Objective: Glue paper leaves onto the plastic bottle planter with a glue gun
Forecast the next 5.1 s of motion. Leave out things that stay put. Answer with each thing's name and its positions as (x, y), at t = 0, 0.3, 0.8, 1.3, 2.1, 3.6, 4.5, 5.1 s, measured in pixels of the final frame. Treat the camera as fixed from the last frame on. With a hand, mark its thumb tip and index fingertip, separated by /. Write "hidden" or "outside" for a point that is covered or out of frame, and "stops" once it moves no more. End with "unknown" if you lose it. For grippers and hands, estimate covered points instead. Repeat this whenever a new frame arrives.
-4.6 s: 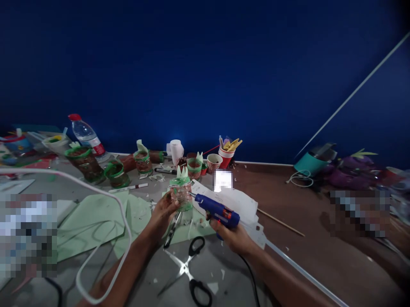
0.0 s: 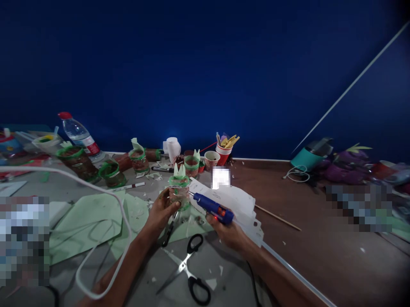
brown and green plastic bottle planter with paper leaves: (179, 190) (177, 191) (175, 191) (177, 193) (180, 193) (183, 194) stops
blue hot glue gun: hidden (219, 205) (234, 206) (265, 230) (273, 241) (273, 234) stops

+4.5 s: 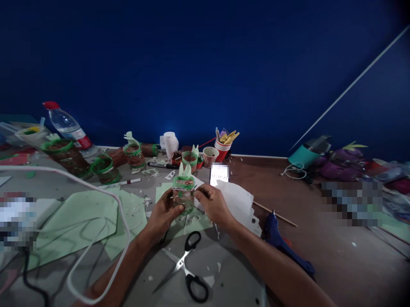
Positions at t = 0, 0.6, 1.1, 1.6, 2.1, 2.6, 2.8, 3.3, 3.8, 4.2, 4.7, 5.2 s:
left hand: (185, 205)/(183, 190) (184, 203)/(182, 190) (187, 205)/(184, 190) (187, 208)/(181, 189) (188, 209)/(179, 189) (183, 204)/(169, 186) (184, 206)/(172, 186) (187, 210)/(178, 188) stops
right hand: (195, 192)/(197, 197) (206, 185)/(204, 187) (198, 189)/(199, 182) (197, 191)/(201, 179) (201, 190)/(204, 178) (201, 195)/(195, 192) (199, 199)/(188, 192) (197, 198)/(190, 199) (199, 200)/(194, 201) (201, 199)/(196, 203) (204, 202)/(201, 205) (201, 197)/(197, 200)

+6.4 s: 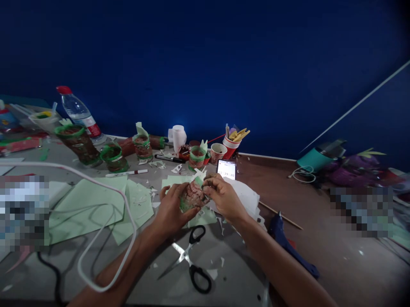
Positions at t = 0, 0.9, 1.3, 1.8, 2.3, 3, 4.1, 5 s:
brown and green plastic bottle planter with paper leaves: (193, 195) (193, 194) (194, 192) (189, 188) (182, 182) (188, 191) (190, 191) (176, 179)
left hand: (194, 206)/(190, 185) (191, 202)/(188, 185) (190, 201)/(187, 185) (187, 195)/(182, 181) (183, 189)/(173, 174) (188, 196)/(183, 182) (188, 195)/(185, 183) (176, 182)/(169, 172)
right hand: (204, 187)/(202, 187) (202, 184)/(198, 179) (209, 180)/(204, 178) (208, 187)/(203, 187) (203, 199)/(196, 201) (202, 192)/(194, 190) (203, 194)/(194, 189) (208, 189)/(204, 190)

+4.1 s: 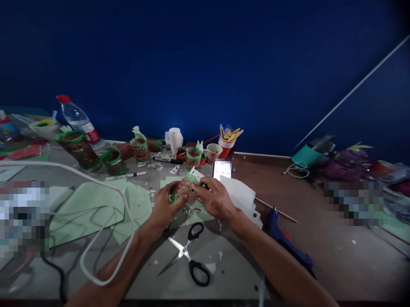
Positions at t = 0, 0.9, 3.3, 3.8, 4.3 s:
brown and green plastic bottle planter with paper leaves: (187, 190) (173, 179) hidden (166, 173) (171, 175)
left hand: (185, 194)/(182, 183) (173, 182)/(166, 173) unknown
right hand: (199, 192)/(190, 187) (203, 187)/(200, 188) (202, 191)/(198, 194) (199, 195)/(193, 198) (196, 193)/(193, 190)

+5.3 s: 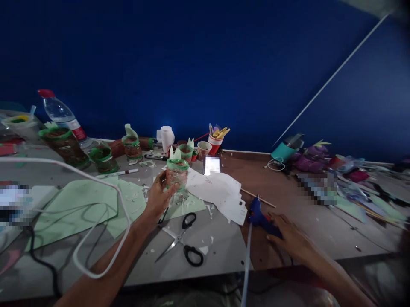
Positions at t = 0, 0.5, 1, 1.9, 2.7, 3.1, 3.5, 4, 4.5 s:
blue hot glue gun: (258, 214) (264, 205) (276, 190) (196, 189) stops
left hand: (179, 183)/(171, 170) (178, 181)/(175, 171) (176, 180)/(175, 171) (173, 182)/(162, 171) stops

